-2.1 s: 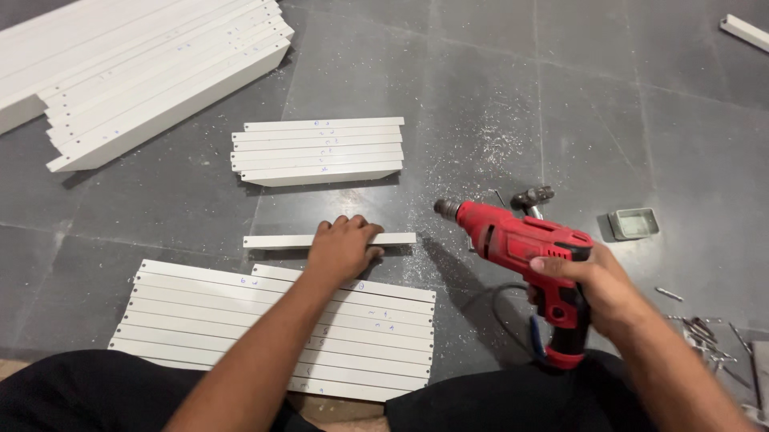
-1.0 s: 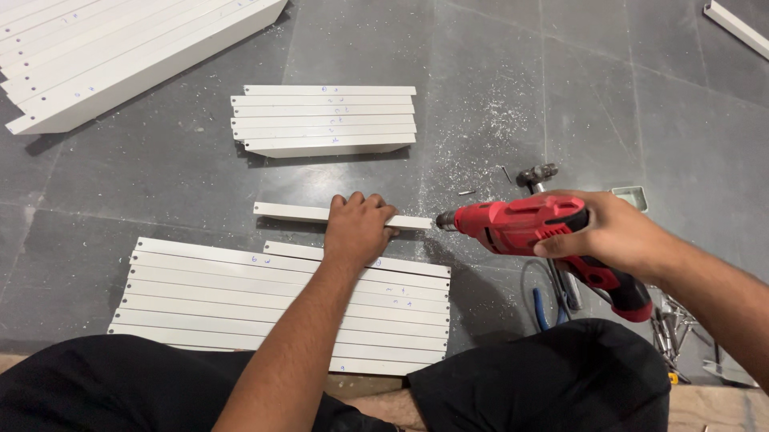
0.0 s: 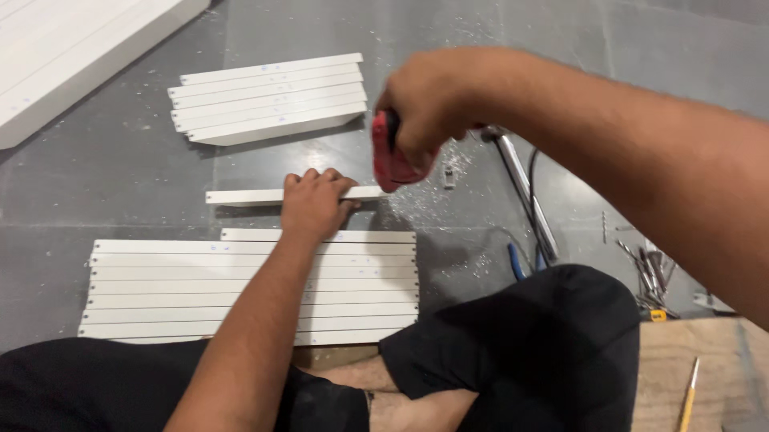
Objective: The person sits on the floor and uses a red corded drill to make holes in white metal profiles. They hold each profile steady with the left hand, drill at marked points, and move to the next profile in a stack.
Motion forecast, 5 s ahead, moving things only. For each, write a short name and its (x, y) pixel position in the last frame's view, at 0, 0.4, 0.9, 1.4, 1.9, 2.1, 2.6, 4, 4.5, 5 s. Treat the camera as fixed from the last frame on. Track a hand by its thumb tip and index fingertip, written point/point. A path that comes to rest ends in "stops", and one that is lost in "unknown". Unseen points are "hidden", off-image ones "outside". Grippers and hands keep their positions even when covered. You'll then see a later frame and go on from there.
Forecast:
red corded drill: (406, 150) (414, 145) (416, 141) (415, 143) (414, 144) (414, 146) (427, 150) (440, 160) (434, 162) (423, 160)
short white metal profile: (297, 196) (294, 195) (294, 197) (293, 196) (294, 197) (294, 197) (294, 194) (313, 194) stops
right hand: (430, 166)/(402, 141) (450, 150)/(401, 125) (454, 155)/(405, 124) (454, 155)/(404, 118) (455, 154)/(404, 124) (453, 156)/(399, 124) (439, 180)/(418, 149) (465, 192)/(443, 140) (462, 191)/(437, 138) (455, 184)/(421, 140)

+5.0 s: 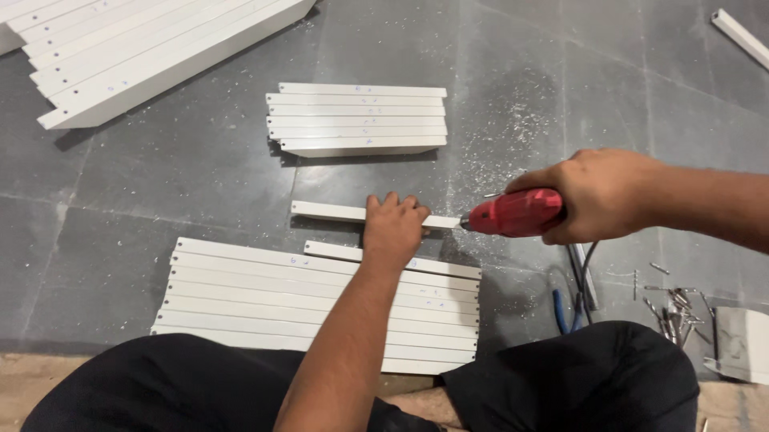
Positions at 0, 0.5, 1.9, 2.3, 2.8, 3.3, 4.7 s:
red corded drill: (523, 212) (516, 214) (556, 226) (546, 228) (536, 228) (533, 226) (564, 225)
short white metal profile: (377, 216) (378, 217) (398, 238) stops
short white metal profile: (363, 145) (363, 145) (363, 145) (363, 145) (363, 145) (366, 130) (377, 205)
left hand: (427, 231)/(422, 218) (425, 233)/(420, 219) (421, 248)/(411, 240) (424, 248)/(412, 244) (428, 260)/(415, 246) (385, 159)/(370, 128) (414, 220)/(408, 206)
right hand: (559, 241)/(518, 193) (541, 248)/(502, 196) (563, 226)/(552, 217) (552, 227)/(541, 215) (541, 229)/(533, 215) (538, 228)/(528, 215) (563, 242)/(554, 199)

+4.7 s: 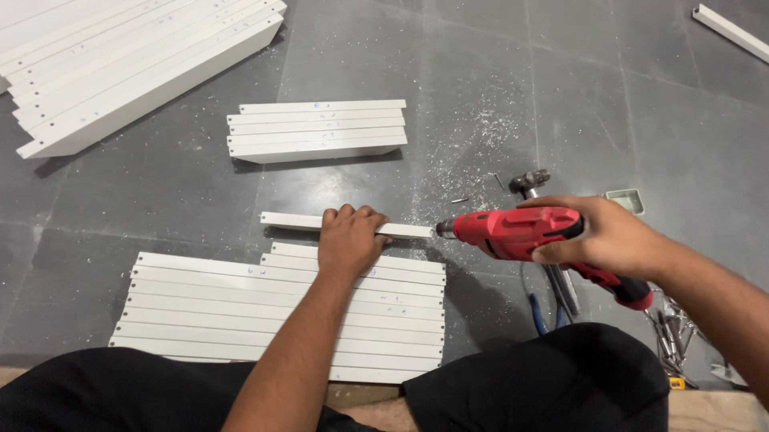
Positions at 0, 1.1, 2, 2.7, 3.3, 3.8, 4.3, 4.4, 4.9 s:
red corded drill: (535, 238) (489, 203) (520, 217) (519, 215) (512, 219) (496, 226) (572, 200) (581, 197) (528, 221)
short white metal profile: (347, 226) (344, 231) (361, 230) (364, 228) (363, 230) (359, 226) (356, 234) (353, 233) (352, 243)
left hand: (391, 238)/(386, 223) (388, 246)/(381, 228) (408, 245)/(397, 229) (412, 247)/(402, 231) (411, 246)/(402, 230) (411, 246)/(402, 231) (405, 249)/(396, 232) (402, 248)/(392, 229) (393, 251)/(385, 242)
right hand: (531, 256)/(526, 210) (448, 199)/(469, 198) (532, 246)/(507, 196) (534, 249)/(516, 193) (536, 248)/(512, 200) (523, 259)/(492, 205) (571, 219)/(565, 171) (581, 213)/(589, 172) (538, 224)/(525, 217)

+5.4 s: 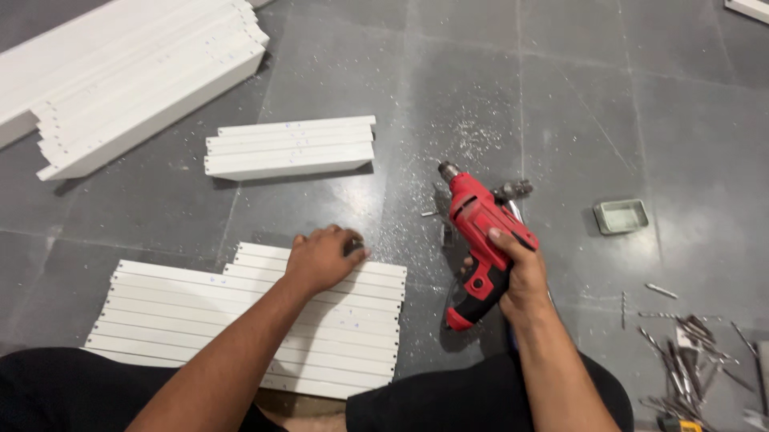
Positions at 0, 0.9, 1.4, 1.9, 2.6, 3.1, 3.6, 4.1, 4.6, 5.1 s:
red corded drill: (487, 230) (481, 221) (482, 228) (504, 252) (490, 257) (483, 255) (481, 252) (416, 219) (422, 228) (457, 225)
short white metal profile: (290, 166) (302, 202) (310, 233) (307, 242) (297, 245) (297, 246) (298, 247) (302, 254) (307, 258) (302, 248)
left hand: (364, 253)/(354, 241) (327, 208)/(322, 192) (356, 240)/(350, 223) (367, 248)/(355, 238) (365, 253)/(354, 240) (364, 253)/(354, 240) (366, 254)/(355, 242) (365, 258)/(353, 245) (369, 262)/(357, 248) (373, 255)/(362, 245)
right hand: (494, 232)/(485, 225) (485, 225)/(477, 218) (484, 232)/(480, 220) (498, 266)/(503, 224) (484, 275)/(493, 230) (476, 273)/(484, 225) (475, 270)/(478, 224) (379, 216)/(408, 213) (412, 245)/(433, 233) (442, 245)/(449, 210)

